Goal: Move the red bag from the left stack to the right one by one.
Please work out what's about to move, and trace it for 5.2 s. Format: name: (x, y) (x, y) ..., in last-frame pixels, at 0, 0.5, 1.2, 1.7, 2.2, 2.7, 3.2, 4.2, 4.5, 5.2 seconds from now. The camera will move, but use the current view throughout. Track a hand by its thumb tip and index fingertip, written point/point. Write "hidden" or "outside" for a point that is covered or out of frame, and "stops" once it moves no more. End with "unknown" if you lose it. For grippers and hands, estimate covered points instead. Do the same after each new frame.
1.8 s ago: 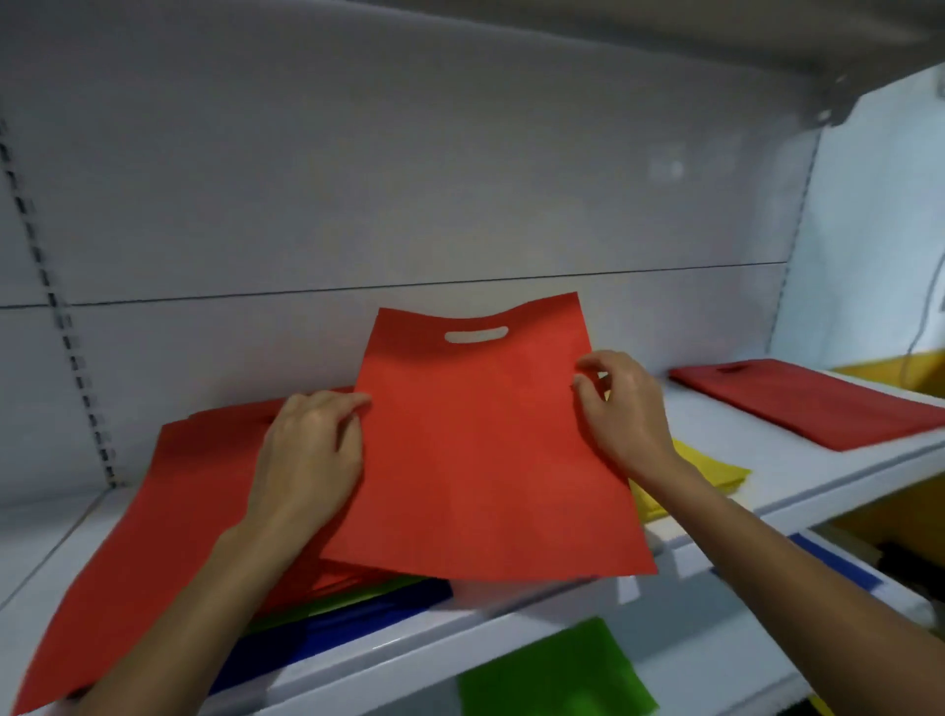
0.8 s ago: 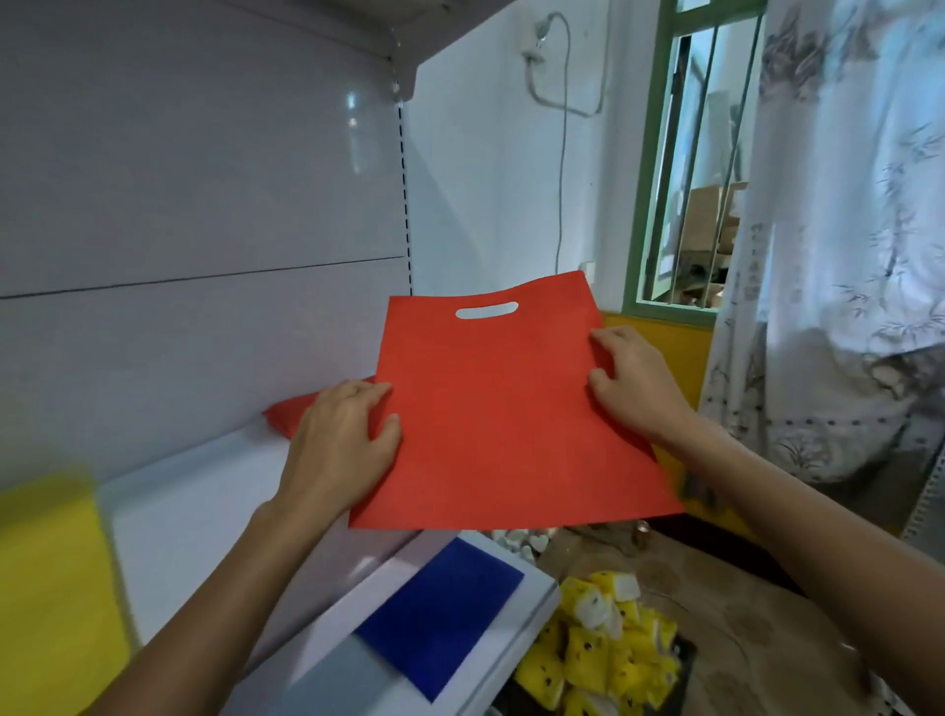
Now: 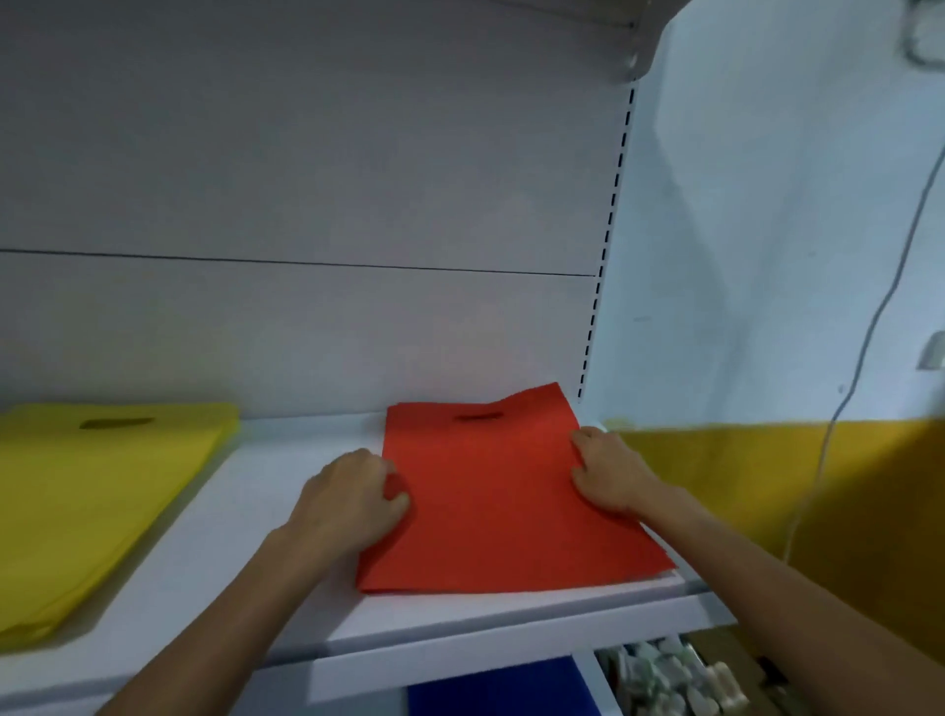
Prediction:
red non-woven bag: (492, 492) (491, 486) (417, 419) stops
red non-woven bag: outside outside outside outside outside outside outside (280, 543) (478, 608) (526, 458)
left hand: (404, 488)/(398, 479) (412, 474)/(398, 456) outside outside outside outside outside outside (150, 594)/(269, 493) (412, 450)/(406, 425)
right hand: (578, 466)/(576, 454) (579, 455)/(588, 464) outside outside outside outside outside (179, 571)/(265, 494) (573, 640)/(639, 560) (612, 431)/(620, 403)

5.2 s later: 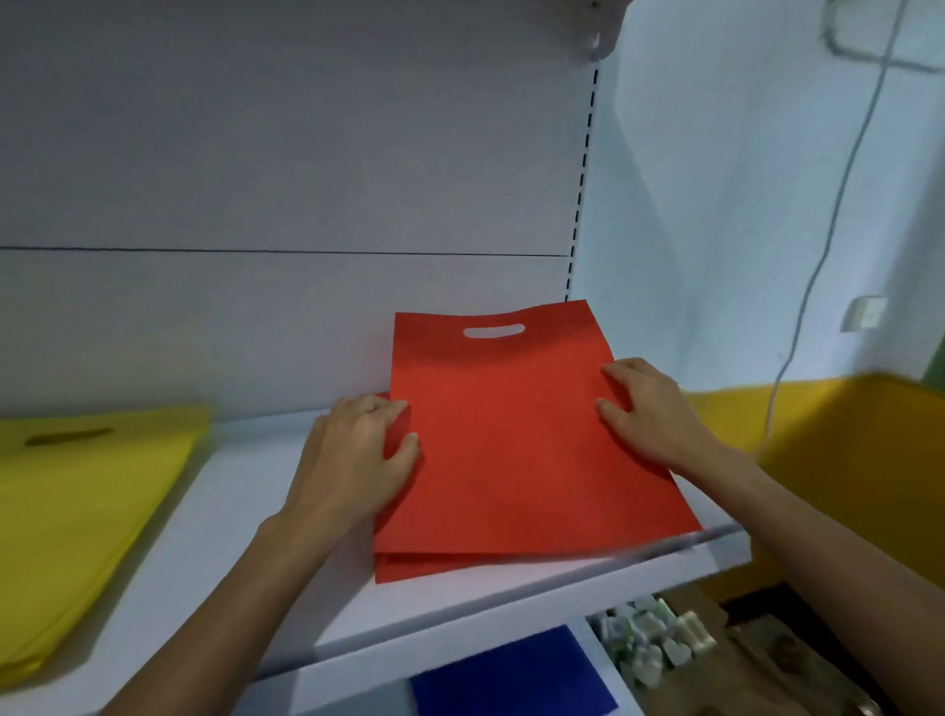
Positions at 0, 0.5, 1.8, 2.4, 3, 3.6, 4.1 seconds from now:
red non-woven bag: (514, 435) (500, 466) hidden hidden hidden (429, 542) (429, 542)
left hand: (416, 434)/(401, 411) (401, 468)/(389, 458) unknown
right hand: (600, 401)/(604, 374) (557, 433)/(579, 441) outside outside outside outside outside/(56, 530)

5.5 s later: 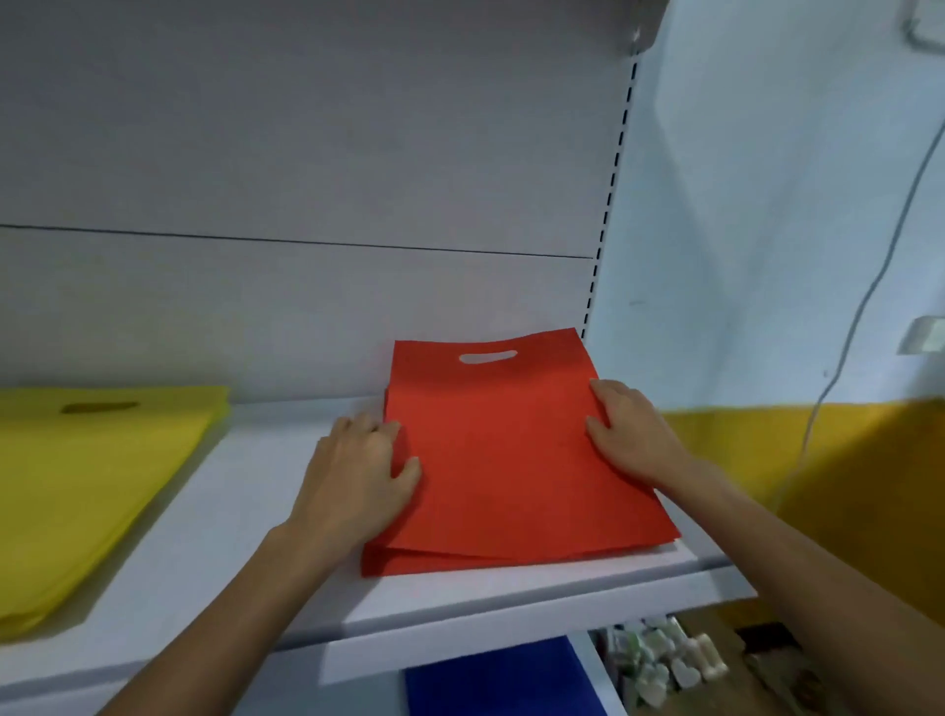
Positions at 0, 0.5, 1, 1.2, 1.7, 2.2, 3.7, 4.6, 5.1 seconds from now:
red non-woven bag: (502, 455) (497, 471) (419, 460) stops
red non-woven bag: outside outside outside outside outside outside outside (610, 712) (580, 471)
left hand: (417, 446)/(403, 431) (417, 470)/(390, 461) outside outside outside outside outside (414, 606)/(449, 514) (463, 456)/(462, 411)
right hand: (591, 418)/(593, 397) (576, 435)/(585, 441) (241, 386)/(247, 345) outside outside outside outside outside/(923, 667) (689, 439)/(706, 396)

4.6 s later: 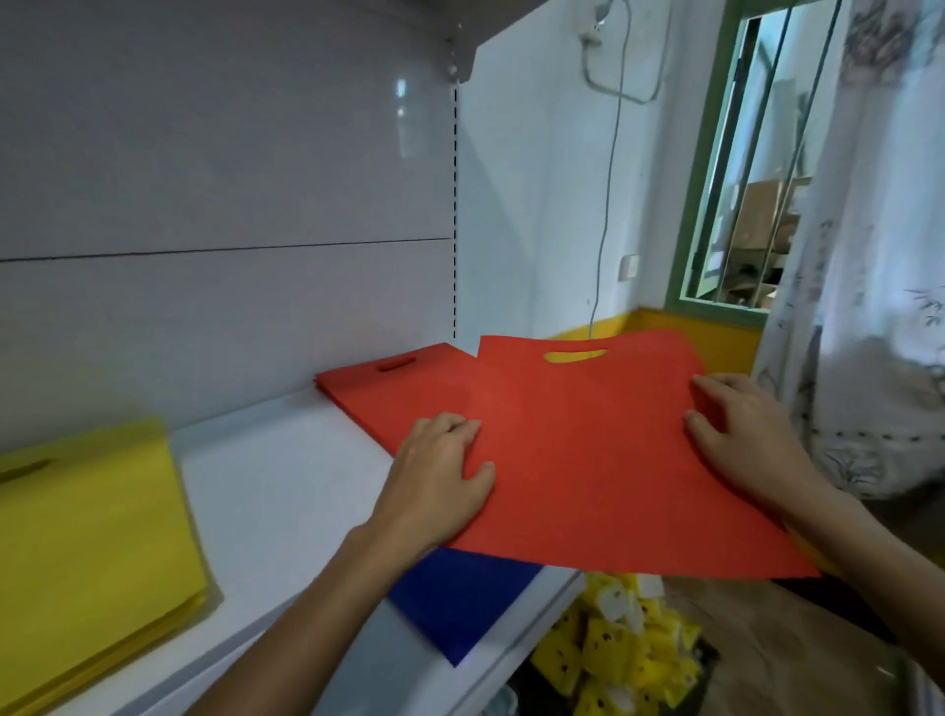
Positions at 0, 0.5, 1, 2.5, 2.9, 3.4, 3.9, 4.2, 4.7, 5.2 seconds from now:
red non-woven bag: (598, 458) (513, 376) (450, 401) hidden hidden hidden outside outside outside hidden
red non-woven bag: outside outside outside outside outside outside outside outside outside (345, 565)
left hand: (493, 450)/(483, 401) (453, 380)/(428, 357) (413, 420)/(381, 424) unknown
right hand: (686, 411)/(694, 374) (566, 336)/(566, 310) (486, 365)/(482, 367) unknown

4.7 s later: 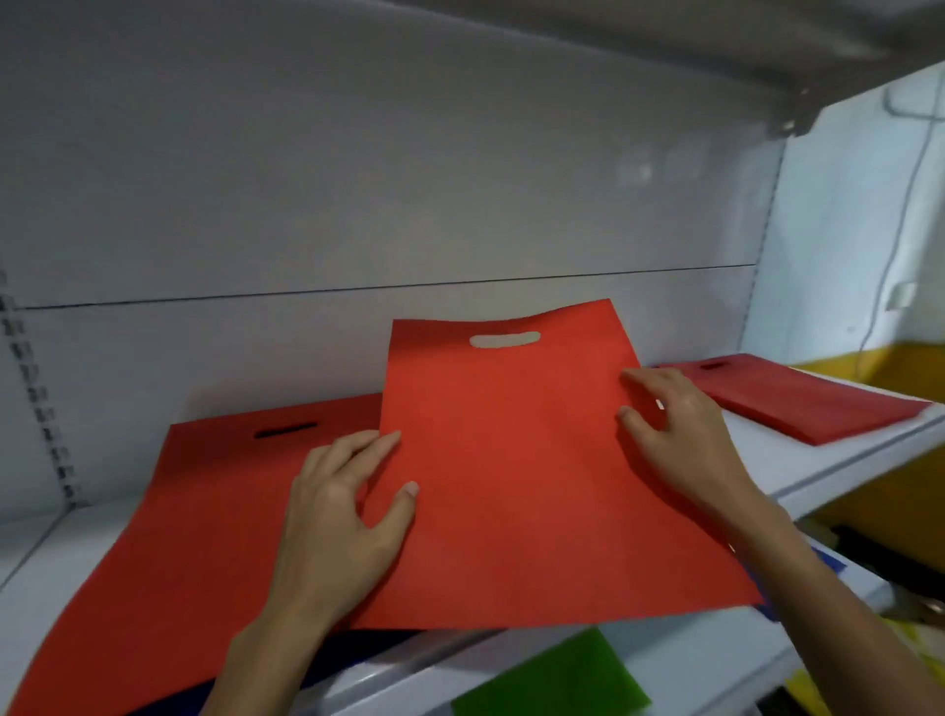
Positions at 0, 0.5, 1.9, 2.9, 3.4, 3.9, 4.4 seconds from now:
red non-woven bag: (524, 472) (851, 462) (717, 424) (711, 395) stops
red non-woven bag: (207, 539) (207, 539) (207, 539) (207, 539) (207, 539) (207, 539) (297, 523)
left hand: (414, 482)/(405, 433) (834, 441)/(769, 405) (778, 398)/(750, 393) (736, 422)/(685, 404) (466, 536)/(443, 489) (224, 556)/(207, 514) (147, 563)/(121, 550)
right hand: (617, 404)/(618, 370) outside (814, 380)/(796, 373) (713, 349)/(689, 328) (517, 389)/(488, 362) (394, 399)/(382, 379) (385, 460)/(397, 442)

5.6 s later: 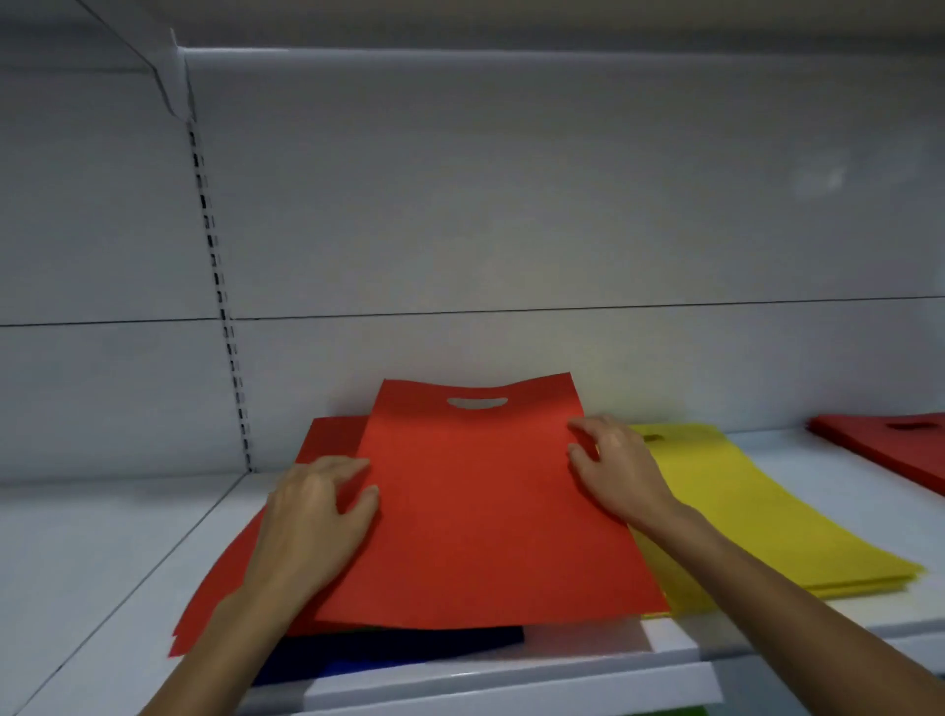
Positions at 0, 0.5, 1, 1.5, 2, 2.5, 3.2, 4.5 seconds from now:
red non-woven bag: (483, 505) outside outside outside outside outside hidden hidden
left hand: (372, 485)/(366, 457) (841, 524)/(773, 494) outside outside outside outside/(943, 443) (687, 704)/(628, 612) (276, 527)/(281, 508)
right hand: (571, 438)/(569, 414) outside outside outside outside outside (651, 498)/(603, 440) (471, 482)/(484, 465)

